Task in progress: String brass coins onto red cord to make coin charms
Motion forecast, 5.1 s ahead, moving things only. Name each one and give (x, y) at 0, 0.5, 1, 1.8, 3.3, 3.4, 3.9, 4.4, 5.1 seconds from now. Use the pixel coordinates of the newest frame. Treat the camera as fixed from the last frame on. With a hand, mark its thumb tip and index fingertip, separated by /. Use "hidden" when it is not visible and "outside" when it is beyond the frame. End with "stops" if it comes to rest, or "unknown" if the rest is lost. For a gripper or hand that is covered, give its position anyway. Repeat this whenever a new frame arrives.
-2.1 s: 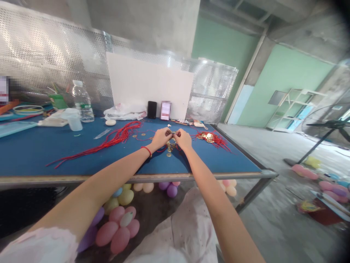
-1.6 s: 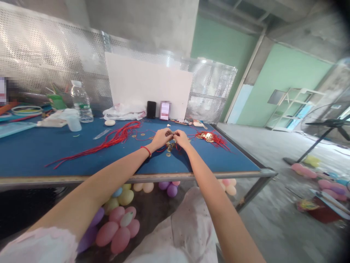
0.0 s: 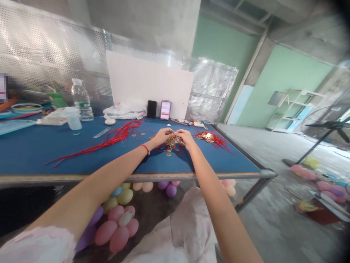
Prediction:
right hand: (174, 133)/(176, 134) (180, 129)/(181, 133) (174, 133)/(176, 136) (190, 130)/(191, 132) (177, 131)/(176, 130) stops

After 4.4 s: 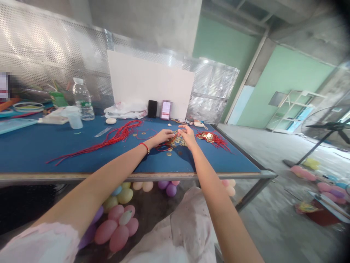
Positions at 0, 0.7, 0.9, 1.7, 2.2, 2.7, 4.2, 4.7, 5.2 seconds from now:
right hand: (178, 129)/(178, 127) (178, 130)/(177, 127) (178, 129)/(178, 126) (179, 130)/(180, 127) (187, 127)/(188, 126) (179, 130)/(178, 128) (178, 131)/(178, 130) stops

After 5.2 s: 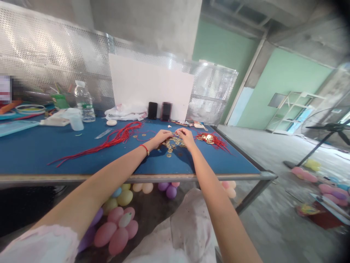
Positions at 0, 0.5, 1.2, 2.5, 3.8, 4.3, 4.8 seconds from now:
red cord strung with brass coins: (173, 136) (172, 136) (172, 135) (171, 136) (164, 135) (155, 134) (166, 136)
left hand: (174, 136)/(170, 138) (175, 133)/(172, 137) (175, 133)/(173, 136) (175, 131)/(174, 133) (165, 126)/(164, 128) (151, 124)/(152, 125) (167, 130)/(167, 133)
right hand: (177, 131)/(176, 133) (175, 134)/(176, 135) (176, 134)/(174, 134) (174, 138)/(175, 140) (169, 136)/(168, 138) (183, 129)/(181, 125) (174, 133)/(173, 136)

